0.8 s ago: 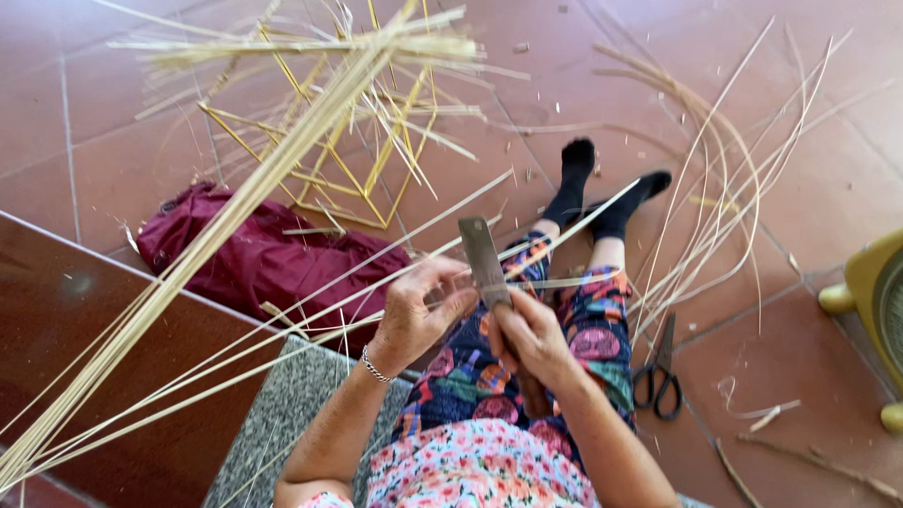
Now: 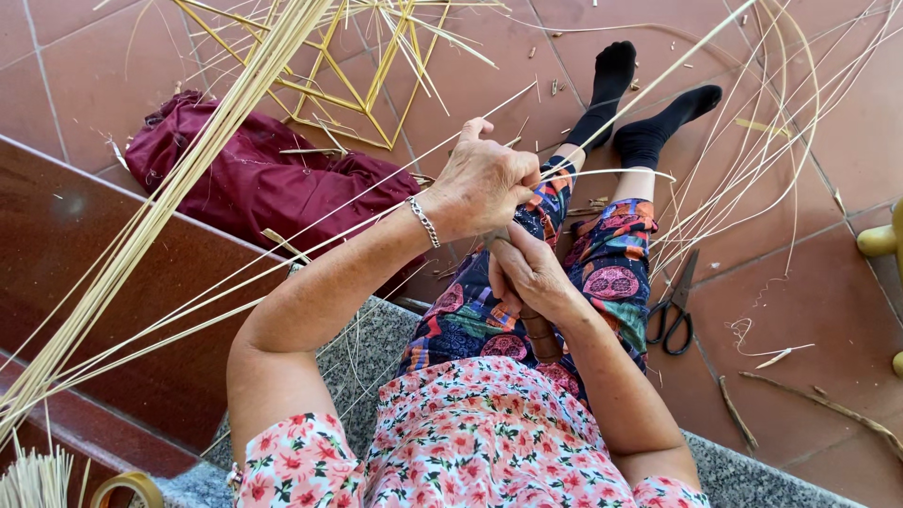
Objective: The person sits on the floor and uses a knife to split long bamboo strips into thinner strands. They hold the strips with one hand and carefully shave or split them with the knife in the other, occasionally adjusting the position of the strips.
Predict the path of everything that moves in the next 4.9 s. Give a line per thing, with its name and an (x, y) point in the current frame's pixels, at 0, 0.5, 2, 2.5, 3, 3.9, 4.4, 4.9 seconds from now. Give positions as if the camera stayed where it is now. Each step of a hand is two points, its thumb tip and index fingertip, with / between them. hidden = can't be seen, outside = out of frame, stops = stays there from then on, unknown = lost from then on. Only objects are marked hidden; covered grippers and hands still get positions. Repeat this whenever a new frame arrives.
knife with wooden handle: (525, 299) (474, 307) (507, 339) stops
long bamboo strip: (600, 130) (561, 97) (694, 133) (596, 90) (757, 236) hidden hidden hidden
left hand: (533, 197)/(525, 192) (525, 149)/(523, 151) (682, 74)/(715, 60) unknown
right hand: (496, 242)/(483, 248) (466, 293)/(450, 265) (646, 232)/(727, 189) (656, 285)/(654, 274) (697, 281)/(680, 281) (738, 248)/(735, 248) (733, 278)/(737, 273) (639, 315)/(642, 310)

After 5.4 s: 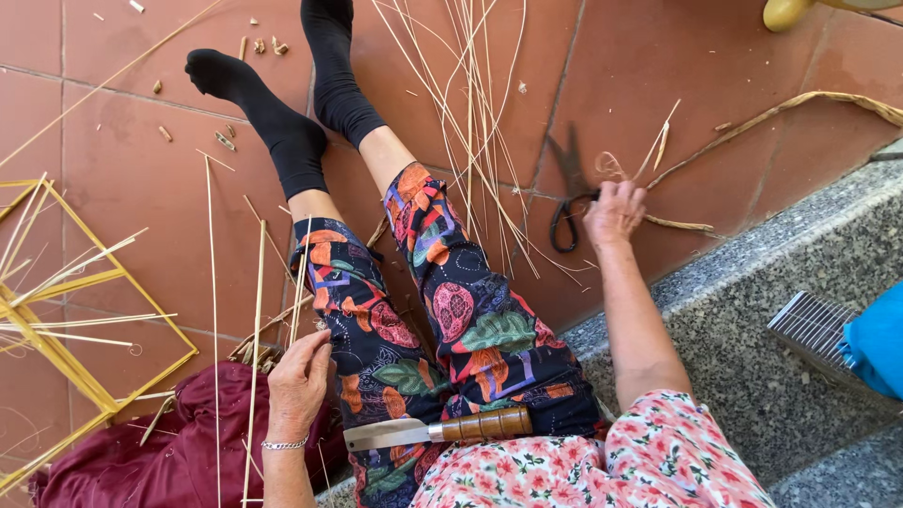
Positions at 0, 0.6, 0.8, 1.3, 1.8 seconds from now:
black scissors: (577, 193) (564, 214) stops
bunch of thin bamboo strands: (476, 116) (476, 116) (476, 116) (471, 130) (470, 153)
left hand: (327, 347)/(324, 331) (314, 364)/(311, 350) (318, 365)/(315, 351) (320, 367)/(316, 351) (370, 295)/(376, 271)
right hand: (590, 200)/(599, 182) (464, 175)/(487, 151) (458, 177)/(511, 134) (492, 173)/(502, 152) (474, 59)/(455, 47)

